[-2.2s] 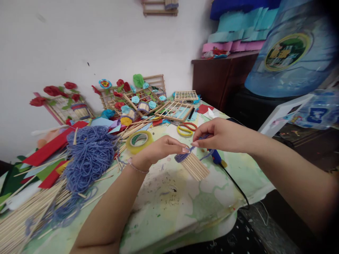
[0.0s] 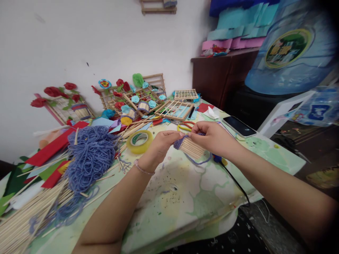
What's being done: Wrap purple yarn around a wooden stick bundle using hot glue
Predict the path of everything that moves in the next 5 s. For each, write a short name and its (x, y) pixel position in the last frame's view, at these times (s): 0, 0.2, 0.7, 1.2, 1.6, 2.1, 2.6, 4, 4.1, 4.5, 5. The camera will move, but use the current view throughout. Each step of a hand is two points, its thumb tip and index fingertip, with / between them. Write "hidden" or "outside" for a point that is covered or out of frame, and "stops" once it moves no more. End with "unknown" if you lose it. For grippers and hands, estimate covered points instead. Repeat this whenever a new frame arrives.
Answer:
wooden stick bundle: (191, 147) (191, 148) (189, 144) (182, 134) (183, 132) (183, 133) (179, 131) (176, 130) (176, 130) (174, 128) (174, 128)
purple yarn strand: (179, 143) (180, 143) (178, 140) (175, 135) (174, 135) (173, 136) (170, 136) (166, 136) stops
left hand: (186, 134)/(187, 138) (186, 134)/(187, 139) (183, 133)/(185, 135) (177, 127)/(177, 128) (176, 127)/(175, 129) (174, 126)/(171, 131) (168, 124)/(167, 127) (163, 125)/(163, 125) (163, 124)/(163, 125) (160, 123)/(159, 123) (161, 122)/(161, 123)
right hand: (189, 136)/(195, 139) (189, 135)/(195, 139) (189, 133)/(195, 138) (181, 135)/(186, 144) (176, 139)/(178, 146) (174, 140)/(177, 149) (172, 145)/(175, 153) (171, 145)/(175, 153) (172, 145)/(175, 153) (175, 148)/(175, 153) (176, 147)/(178, 156)

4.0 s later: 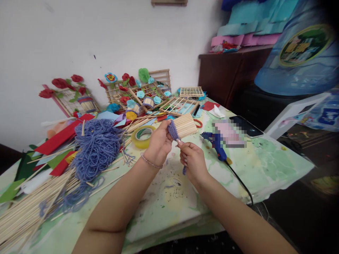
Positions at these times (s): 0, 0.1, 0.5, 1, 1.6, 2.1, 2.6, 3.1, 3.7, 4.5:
wooden stick bundle: (183, 126) (183, 126) (181, 124) (181, 124) (182, 124) (187, 129) (183, 125) (173, 116) (183, 124) (200, 137)
purple yarn strand: (173, 131) (173, 131) (172, 131) (172, 131) (173, 132) (176, 136) (173, 133) (168, 127) (175, 130) (188, 137)
left hand: (170, 120)/(170, 120) (170, 120)/(170, 120) (167, 118)/(167, 118) (169, 118)/(168, 118) (167, 120)/(169, 118) (171, 121)/(174, 118) (167, 117)/(171, 115) (155, 114)/(160, 112) unknown
right hand: (178, 140)/(181, 148) (179, 141)/(182, 149) (182, 144)/(181, 149) (184, 143)/(184, 152) (185, 144)/(186, 151) (186, 146)/(187, 152) (196, 152)/(199, 135) (209, 156)/(207, 147) (214, 163)/(211, 157) (210, 140)/(207, 135)

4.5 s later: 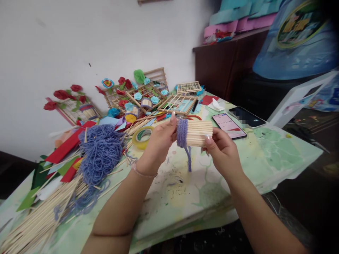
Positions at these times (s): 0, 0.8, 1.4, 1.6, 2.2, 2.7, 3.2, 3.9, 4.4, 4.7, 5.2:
wooden stick bundle: (195, 133) (200, 133) (203, 136) (204, 135) (206, 133) (207, 134) (207, 135) (206, 135) (206, 139) (208, 138) (208, 137)
purple yarn strand: (182, 134) (187, 132) (191, 134) (192, 130) (192, 130) (192, 130) (192, 133) (191, 134) (194, 137) (196, 135) (197, 132)
left hand: (179, 114)/(187, 125) (184, 119)/(192, 122) (188, 125)/(186, 128) (195, 135)/(195, 134) (197, 139)/(196, 139) (196, 137)/(193, 143) (193, 125)/(192, 141) (189, 125)/(185, 142) (198, 132)/(193, 144) (199, 132)/(197, 143) (201, 134)/(200, 142)
right hand: (204, 135)/(202, 131) (208, 141)/(207, 130) (218, 131)/(209, 139) (218, 130)/(209, 136) (218, 132)/(211, 132) (219, 136)/(213, 132) (217, 138)/(213, 133) (219, 136)/(211, 135) (222, 131)/(211, 140) (224, 129)/(213, 141) (224, 128)/(213, 140)

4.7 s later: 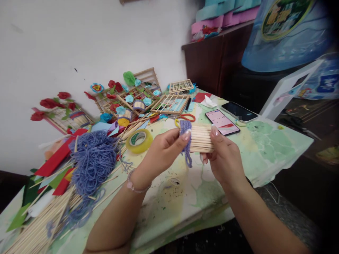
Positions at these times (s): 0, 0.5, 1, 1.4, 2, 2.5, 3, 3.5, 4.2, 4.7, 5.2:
wooden stick bundle: (198, 138) (198, 137) (199, 132) (199, 133) (200, 134) (202, 136) (190, 123) (188, 122) (191, 124) (184, 119) (184, 121)
purple yarn strand: (186, 135) (186, 133) (188, 127) (188, 127) (188, 129) (189, 136) (179, 131) (178, 132) (182, 133) (176, 131) (177, 131)
left hand: (188, 133)/(188, 144) (190, 134)/(190, 143) (192, 133)/(195, 126) (190, 134)/(190, 131) (193, 134)/(194, 140) (189, 131)/(196, 148) (177, 123)/(180, 127) (175, 122)/(179, 124) (180, 123)/(185, 125) (172, 121)/(178, 123) (173, 121)/(180, 126)
right hand: (213, 127)/(204, 141) (213, 126)/(204, 139) (216, 125)/(205, 134) (214, 125)/(203, 132) (215, 124)/(204, 134) (215, 123)/(206, 134) (203, 133)/(193, 143) (183, 145)/(187, 156) (190, 148)/(195, 137) (198, 160)/(194, 147) (209, 184)/(208, 166)

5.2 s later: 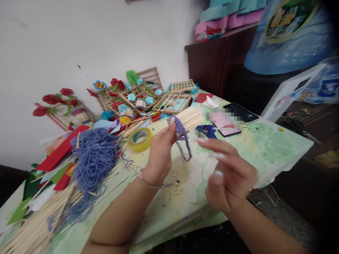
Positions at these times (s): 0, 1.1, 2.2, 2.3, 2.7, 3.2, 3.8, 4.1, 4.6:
wooden stick bundle: (187, 120) (194, 125) (220, 145) (217, 145) (218, 142) (215, 143) (219, 145) (214, 146) (214, 144)
purple yarn strand: (180, 130) (183, 132) (202, 137) (200, 137) (201, 138) (198, 135) (200, 141) (196, 139) (197, 140)
left hand: (177, 120)/(183, 125) (181, 121)/(186, 124) (213, 144)/(214, 149) (212, 144)/(210, 150) (183, 123)/(216, 145) (208, 146)/(206, 147) (177, 122)/(175, 135) (207, 156)/(197, 154) (186, 131)/(204, 152)
right hand: (211, 182)/(211, 164) (226, 134)/(238, 133) (245, 126)/(226, 131) (244, 127)/(226, 132) (244, 123)/(224, 133) (245, 127)/(227, 130) (244, 131)/(231, 134) (237, 133)/(225, 135) (238, 128)/(222, 134)

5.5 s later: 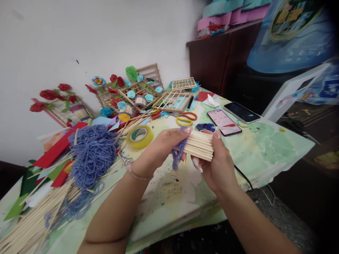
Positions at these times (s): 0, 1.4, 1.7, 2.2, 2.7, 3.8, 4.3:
wooden stick bundle: (196, 144) (180, 122) (180, 122) (180, 122) (179, 122) (155, 111) (129, 105)
purple yarn strand: (180, 147) (171, 131) (171, 131) (171, 131) (171, 131) (150, 122) (121, 119)
left hand: (193, 129)/(192, 144) (178, 119)/(167, 139) (178, 118)/(166, 139) (177, 118)/(166, 140) (176, 118)/(167, 138) (144, 102)/(144, 123) (106, 95)/(113, 104)
right hand: (218, 128)/(202, 132) (181, 150)/(175, 148) (181, 151)/(176, 147) (182, 149)/(176, 149) (183, 151)/(176, 153) (183, 157)/(180, 156) (180, 165)/(184, 171)

